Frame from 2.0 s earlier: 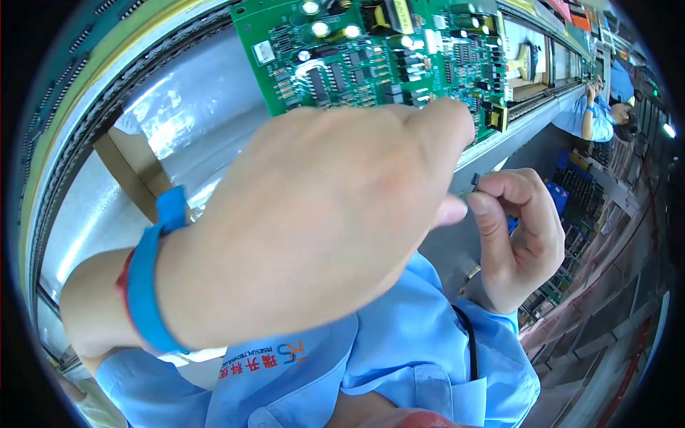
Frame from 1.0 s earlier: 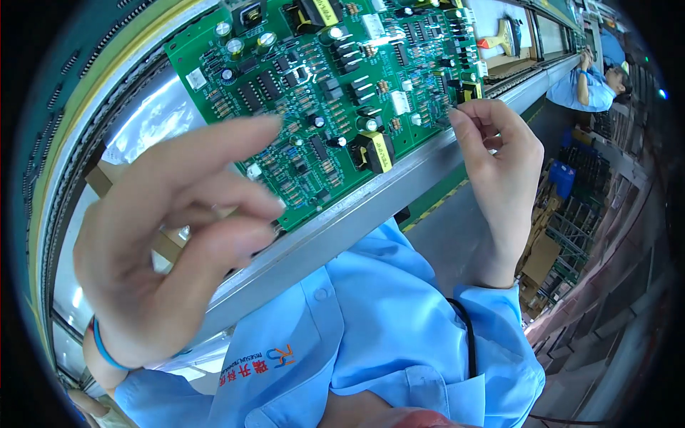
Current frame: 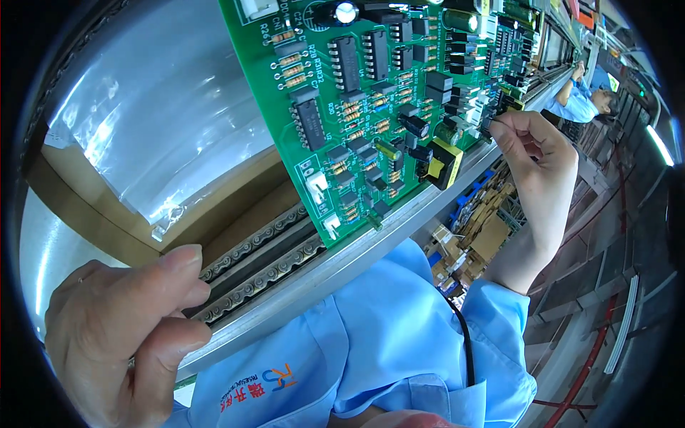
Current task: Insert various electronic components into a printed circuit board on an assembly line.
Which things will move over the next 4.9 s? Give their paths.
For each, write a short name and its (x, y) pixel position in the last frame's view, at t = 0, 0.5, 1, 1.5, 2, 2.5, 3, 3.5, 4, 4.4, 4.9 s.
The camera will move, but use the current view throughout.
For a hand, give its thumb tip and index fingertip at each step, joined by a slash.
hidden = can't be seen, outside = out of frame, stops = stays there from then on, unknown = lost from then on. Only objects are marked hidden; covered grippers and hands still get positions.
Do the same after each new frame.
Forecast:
green printed circuit board: (433, 91) (433, 91) (433, 91) (433, 91) (433, 91) (433, 91) (433, 91) (433, 91) (434, 68) (477, 73) (477, 73)
black IC chip: (488, 125) (495, 125) (492, 125) (488, 126) (486, 126) (496, 123) (495, 121) (501, 120) (498, 122) (498, 122) hidden
left hand: (176, 325)/(182, 250) (166, 316)/(166, 244) (174, 322)/(177, 244) (187, 329)/(182, 251) (190, 335)/(195, 264) (196, 345)/(206, 279) (196, 342)/(198, 271) (221, 341)/(196, 273) (283, 223)/(277, 208) (302, 198)/(295, 175) (248, 204)/(250, 168)
right hand: (496, 127)/(499, 124) (500, 126)/(506, 122) (500, 128)/(505, 123) (494, 128)/(498, 126) (491, 124)/(495, 123) (501, 123)/(502, 122) (499, 123)/(502, 121) (518, 130)/(512, 115) (575, 36)/(577, 19) outside unknown

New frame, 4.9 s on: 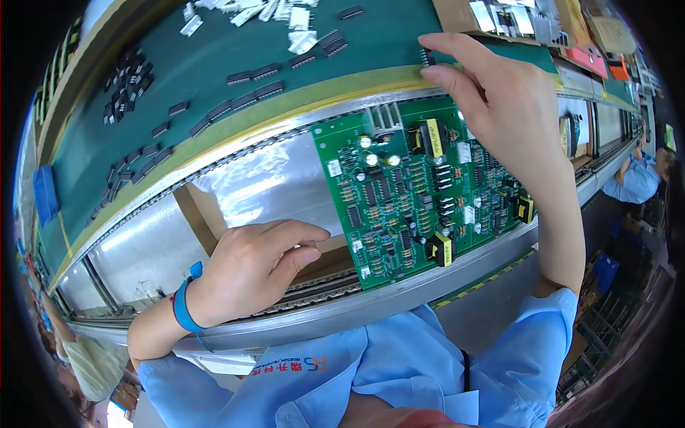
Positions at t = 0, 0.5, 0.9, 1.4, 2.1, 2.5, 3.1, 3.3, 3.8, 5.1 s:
green printed circuit board: (441, 187) (441, 187) (441, 187) (431, 194) (500, 171) (501, 178) (501, 178) (501, 178) (501, 178) (452, 163)
black IC chip: (426, 57) (424, 61) (426, 57) (464, 139) (489, 232) (480, 224) (475, 226) (471, 225) (473, 228) (374, 263)
left hand: (310, 254)/(316, 237) (272, 261)/(280, 247) (261, 266)/(266, 251) (346, 257)/(346, 250) (439, 220)/(428, 210) (292, 245)/(296, 236) (267, 254)/(270, 245) (266, 256)/(271, 248) (271, 263)/(279, 252) (258, 253)/(256, 236)
right hand: (432, 71)/(427, 40) (448, 60)/(450, 53) (442, 49)/(456, 53) (417, 31)/(433, 33) (496, 230)/(502, 230) (490, 225)/(495, 229) (492, 225)/(498, 227) (491, 225)/(497, 226) (497, 218)/(501, 215) (551, 197)/(567, 180)

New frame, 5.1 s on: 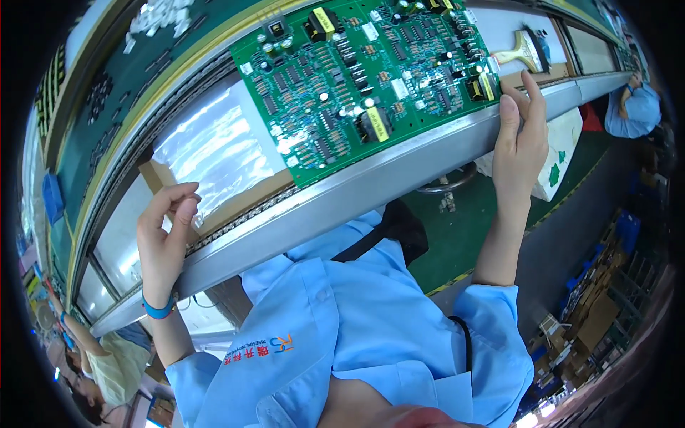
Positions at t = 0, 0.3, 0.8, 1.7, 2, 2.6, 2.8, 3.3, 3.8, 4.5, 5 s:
green printed circuit board: (366, 83) (322, 95) (322, 95) (322, 95) (322, 95) (322, 95) (325, 93) (445, 46) (533, 46) (574, 42) (574, 42)
left hand: (193, 202)/(194, 189) (191, 209)/(191, 195) (198, 208)/(198, 195) (205, 210)/(206, 201) (202, 212)/(202, 204) (202, 211)/(202, 200) (196, 209)/(197, 196) (182, 207)/(183, 196) (209, 211)/(208, 196) (227, 168)/(231, 154) (222, 156)/(224, 146)
right hand: (505, 94)/(523, 72) (473, 118)/(471, 93) (370, 165)/(374, 160) (246, 162)/(238, 148) (248, 126)/(240, 112) (272, 192)/(263, 180) (221, 236)/(212, 214) (328, 126)/(337, 124) (469, 57)/(477, 59) outside/(471, 7) (177, 120)/(168, 119)

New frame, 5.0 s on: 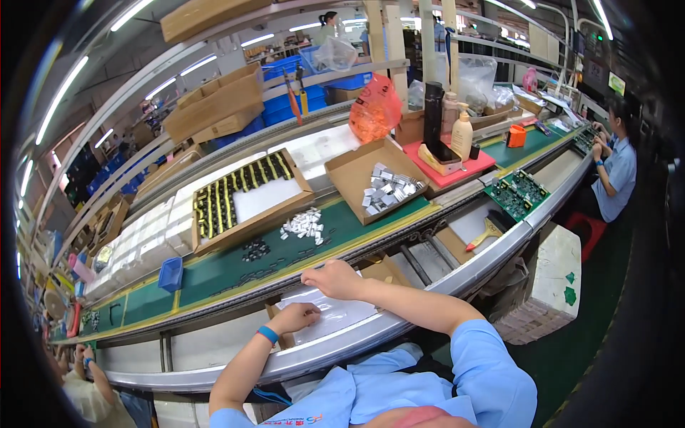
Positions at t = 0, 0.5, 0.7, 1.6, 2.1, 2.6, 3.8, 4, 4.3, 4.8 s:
left hand: (318, 318)/(319, 315) (327, 345)/(327, 340) (323, 345)/(326, 339) (334, 344)/(338, 336) (336, 336)/(346, 327) (335, 341)/(344, 331) (352, 332)/(361, 323) (342, 348)/(352, 340) (327, 371)/(339, 366) (321, 353)/(326, 364)
right hand: (310, 279)/(305, 277) (319, 312)/(316, 301) (317, 307)/(316, 295) (364, 304)/(364, 296) (419, 386)/(426, 374) (413, 376)/(414, 371) (312, 368)/(276, 344) (308, 368)/(267, 339) (313, 368)/(274, 337) (310, 371)/(274, 344)

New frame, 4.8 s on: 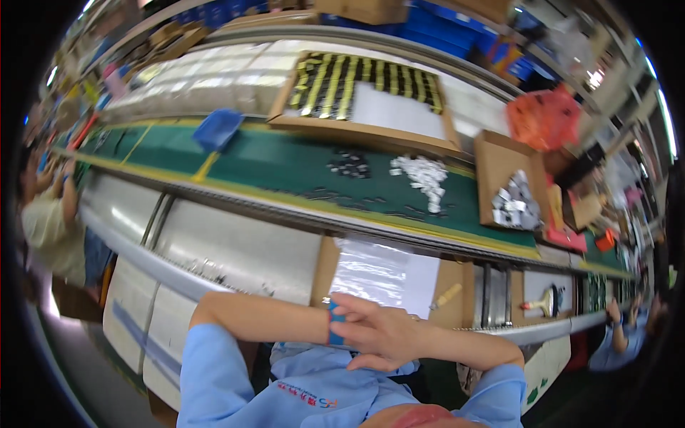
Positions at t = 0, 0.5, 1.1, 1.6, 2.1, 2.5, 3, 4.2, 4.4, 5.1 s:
left hand: (370, 348)/(373, 366) (423, 322)/(415, 333) (400, 296)/(391, 293) (389, 280)/(378, 269) (411, 343)/(430, 324) (415, 363)/(437, 346) (413, 365)/(436, 348) (344, 325)/(366, 316) (342, 322)/(365, 314) (345, 296)/(366, 285)
right hand: (348, 364)/(331, 320) (334, 371)/(304, 341) (344, 374)/(321, 344) (348, 372)/(324, 341) (432, 219)/(431, 213) (445, 205)/(446, 201) (438, 191)/(431, 181) (477, 242)/(475, 228) (474, 243)/(472, 228) (446, 230)/(459, 221)

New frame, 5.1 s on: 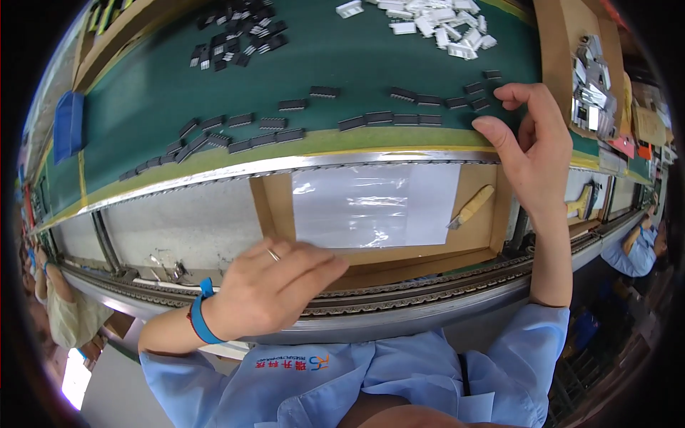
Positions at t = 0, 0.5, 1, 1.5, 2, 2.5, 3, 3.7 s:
small black IC chip: (479, 104) (495, 125) stops
black IC chip: (430, 120) (430, 120) (430, 120) (432, 119) (445, 117) stops
black IC chip: (406, 119) (406, 119) (406, 119) (406, 119) (422, 118) (426, 117) hidden hidden
left hand: (309, 280)/(335, 260) (335, 131)/(357, 100) (347, 137)/(371, 90) (358, 127)/(368, 112) (354, 139)/(383, 105) (377, 136)/(397, 106) (395, 139)/(409, 115) (417, 144)/(436, 115)
right hand: (477, 118)/(500, 99) (500, 136)/(508, 116) (496, 137)/(500, 108) (450, 127)/(442, 109) (463, 135)/(446, 101) (458, 136)/(441, 96) (472, 133)/(455, 88) (487, 110)/(454, 67)

